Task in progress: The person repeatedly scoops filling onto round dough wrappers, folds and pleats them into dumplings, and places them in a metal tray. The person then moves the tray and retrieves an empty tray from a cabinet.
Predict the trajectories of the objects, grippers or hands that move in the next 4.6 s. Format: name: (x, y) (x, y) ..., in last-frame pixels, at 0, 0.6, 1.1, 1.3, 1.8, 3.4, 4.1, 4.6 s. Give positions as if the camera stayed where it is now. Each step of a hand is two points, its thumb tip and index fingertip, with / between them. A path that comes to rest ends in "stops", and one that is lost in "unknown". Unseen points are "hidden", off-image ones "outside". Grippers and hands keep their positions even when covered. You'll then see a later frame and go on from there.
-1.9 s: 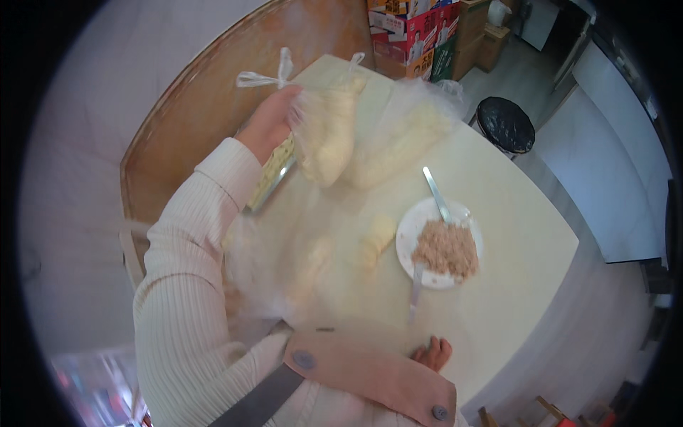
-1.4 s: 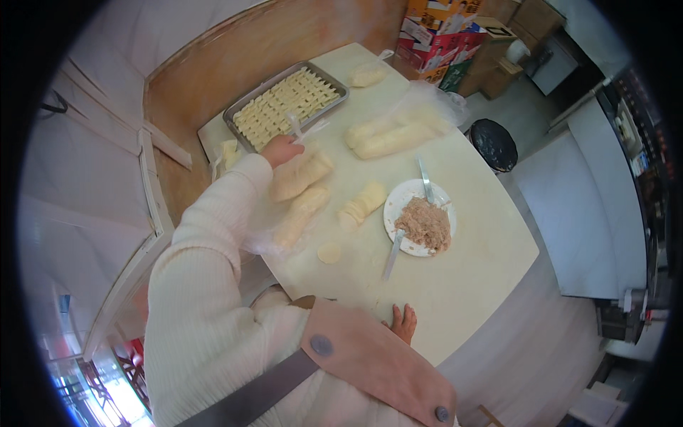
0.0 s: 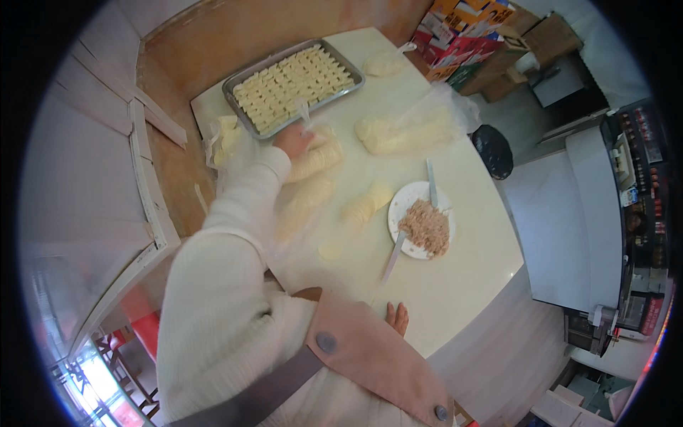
knotted clear bag of dough wrappers: (315, 157) (280, 191) (284, 183) (280, 183) (277, 183) (277, 183) (277, 183) hidden
left hand: (312, 136)/(303, 134) (275, 170)/(263, 161) (262, 195)/(266, 175) (256, 198)/(266, 182) (304, 260)/(319, 238) (451, 358)/(441, 356) (498, 268)/(491, 272) (524, 155)/(519, 160)
right hand: (374, 323)/(391, 304) (374, 320)/(390, 302) (377, 320)/(392, 301) (377, 320)/(392, 301) (376, 326)/(391, 309) (476, 388)/(472, 386) (553, 274)/(551, 275) (549, 169)/(545, 172)

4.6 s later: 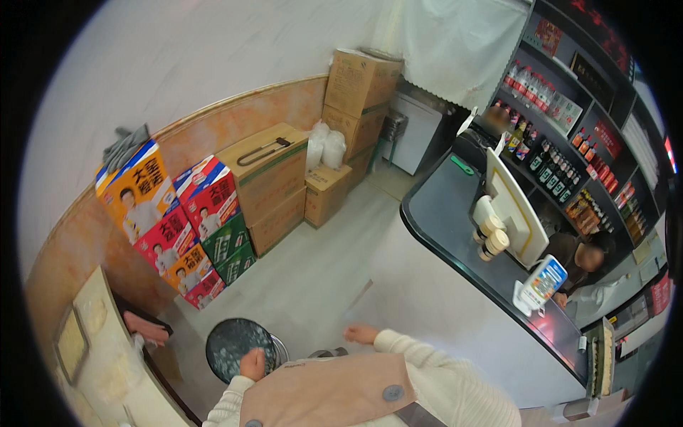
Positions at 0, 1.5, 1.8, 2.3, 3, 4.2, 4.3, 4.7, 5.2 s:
empty flour-dusted metal tray: hidden (390, 127) (390, 127) (390, 127) (385, 126) (399, 142) (399, 140) (408, 142) (416, 135)
white scalloped door curtain: (454, 51) (454, 51) (466, 91) (429, 75) (383, 60) stops
left hand: (261, 353)/(261, 361) (378, 139)/(377, 140) (438, 91)/(444, 97) (420, 71)/(419, 67) (391, 122)/(393, 125) (382, 126)/(382, 130) (383, 128)/(383, 132) (394, 126)/(392, 128) (423, 126)/(421, 125)
right hand: (345, 332)/(345, 335) (408, 197)/(407, 202) (408, 142)/(407, 147) (403, 137)/(402, 142) (387, 139)/(389, 141) (410, 156)/(411, 158) (412, 150)/(413, 153) (414, 143)/(414, 151) (393, 131)/(392, 135)

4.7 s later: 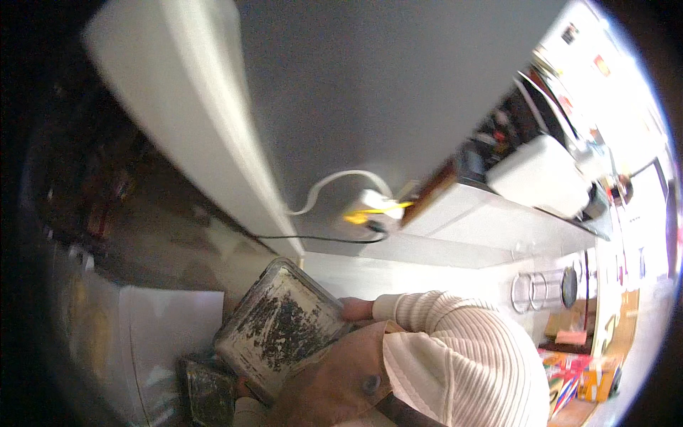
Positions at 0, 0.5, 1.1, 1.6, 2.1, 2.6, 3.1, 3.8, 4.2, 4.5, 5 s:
empty flour-dusted metal tray: (282, 329) (327, 325) (498, 344) (565, 339) (599, 282) (597, 254) (582, 260) (588, 254) (592, 251) (590, 253) (585, 245)
left hand: (238, 371)/(246, 372) (257, 321)/(253, 326) (474, 318)/(468, 322) (563, 304)/(555, 307) (592, 252)/(588, 256) (595, 229)/(591, 233) (566, 197)/(562, 200) (563, 178)/(558, 180) (558, 158)/(553, 160) (559, 155)/(554, 157) (564, 155)/(560, 155)
right hand: (337, 317)/(336, 308) (392, 365)/(390, 361) (505, 390)/(499, 389) (547, 393)/(551, 393) (591, 329)/(589, 329) (592, 291)/(590, 292) (583, 288)/(581, 289) (593, 273)/(592, 273) (591, 257)/(589, 257) (588, 256)/(586, 257) (584, 243)/(582, 246)

